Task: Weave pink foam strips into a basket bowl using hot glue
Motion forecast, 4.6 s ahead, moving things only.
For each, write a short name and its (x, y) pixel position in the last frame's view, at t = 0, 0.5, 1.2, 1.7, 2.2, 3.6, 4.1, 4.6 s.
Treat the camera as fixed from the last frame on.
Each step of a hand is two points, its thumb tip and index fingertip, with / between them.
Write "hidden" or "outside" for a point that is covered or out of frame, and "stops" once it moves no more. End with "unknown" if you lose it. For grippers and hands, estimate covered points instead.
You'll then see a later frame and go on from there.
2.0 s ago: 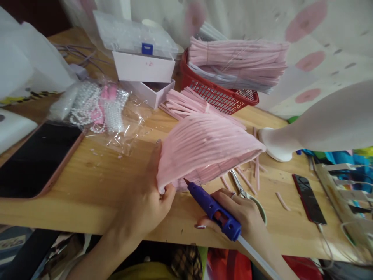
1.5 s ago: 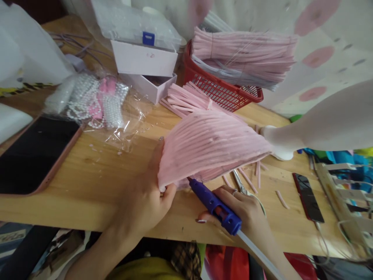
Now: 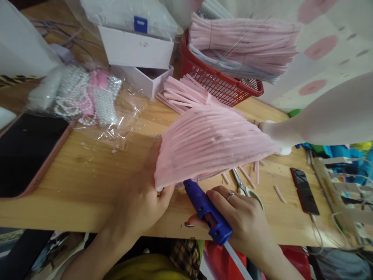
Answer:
blue hot glue gun: (208, 212) (209, 211) (208, 204) (207, 202) (207, 200) (196, 206) (199, 206) (199, 208)
right hand: (197, 211)/(207, 205) (197, 211)/(208, 204) (194, 203)/(208, 200) (194, 200)/(207, 199) (195, 197)/(206, 196) (196, 199)/(200, 198) (203, 199)/(200, 198) (201, 201)/(204, 199)

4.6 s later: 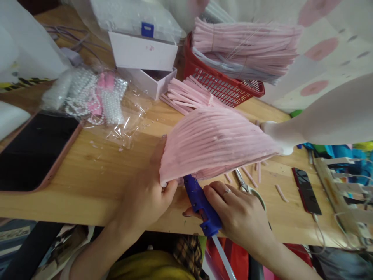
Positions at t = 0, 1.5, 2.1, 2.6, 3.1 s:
right hand: (204, 198)/(206, 197) (200, 197)/(208, 196) (198, 198)/(207, 199) (195, 203)/(206, 198) (197, 204)/(207, 199)

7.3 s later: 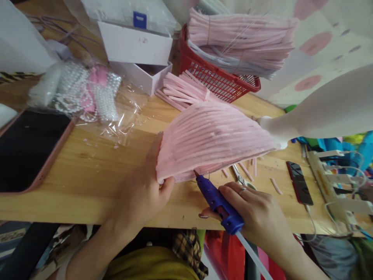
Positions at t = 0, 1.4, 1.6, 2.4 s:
blue hot glue gun: (220, 205) (215, 205) (212, 206) (217, 205)
left hand: (165, 173)/(164, 148) (165, 171)/(163, 155) (166, 172)/(163, 150) (166, 172)/(165, 168)
right hand: (209, 206)/(221, 201) (212, 202)/(217, 200) (210, 203)/(213, 200) (215, 201)/(217, 199)

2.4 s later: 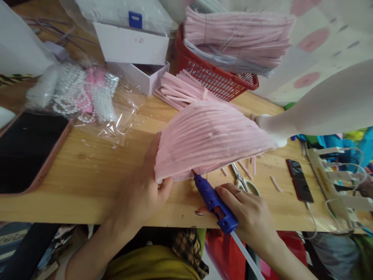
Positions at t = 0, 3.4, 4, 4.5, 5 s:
pink woven basket bowl: (209, 139) hidden (203, 148) (203, 146) (198, 147)
blue hot glue gun: (216, 203) (217, 178) (219, 171) (225, 168) (224, 170)
right hand: (213, 199)/(216, 198) (203, 180)/(210, 180) (205, 169)/(208, 172) (208, 163)/(210, 175) (204, 160)/(209, 174)

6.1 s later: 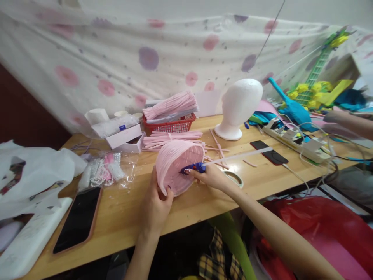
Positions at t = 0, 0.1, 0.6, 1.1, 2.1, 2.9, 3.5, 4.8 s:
pink woven basket bowl: (178, 166) (178, 166) (180, 168) (178, 168) (174, 165) (174, 166) (172, 164) (154, 155)
blue hot glue gun: (195, 168) (194, 168) (195, 167) (194, 168) (243, 158) (257, 165) stops
left hand: (166, 187)/(155, 170) (166, 187)/(155, 170) (166, 186)/(156, 167) (166, 186)/(156, 167) (165, 183)/(150, 169) (165, 184)/(151, 170) (166, 183)/(148, 168) (121, 196)/(135, 187)
right hand: (187, 171)/(198, 179) (187, 171)/(197, 179) (187, 170)/(195, 178) (186, 170)/(195, 179) (235, 155)/(233, 168) unknown

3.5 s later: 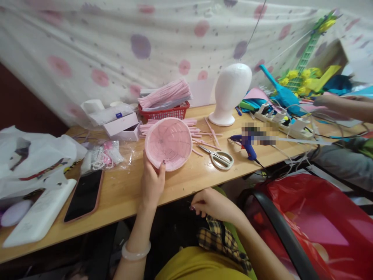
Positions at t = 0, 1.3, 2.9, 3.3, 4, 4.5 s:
pink woven basket bowl: (168, 145) (151, 136) stops
left hand: (163, 162)/(146, 151) (122, 161)/(134, 157) (161, 181)/(167, 184) (169, 193)/(176, 181) (172, 181)/(176, 182) (167, 175)/(160, 188)
right hand: (195, 208)/(192, 215) (155, 176)/(146, 187) (161, 171)/(162, 181) (167, 168)/(169, 182) unknown

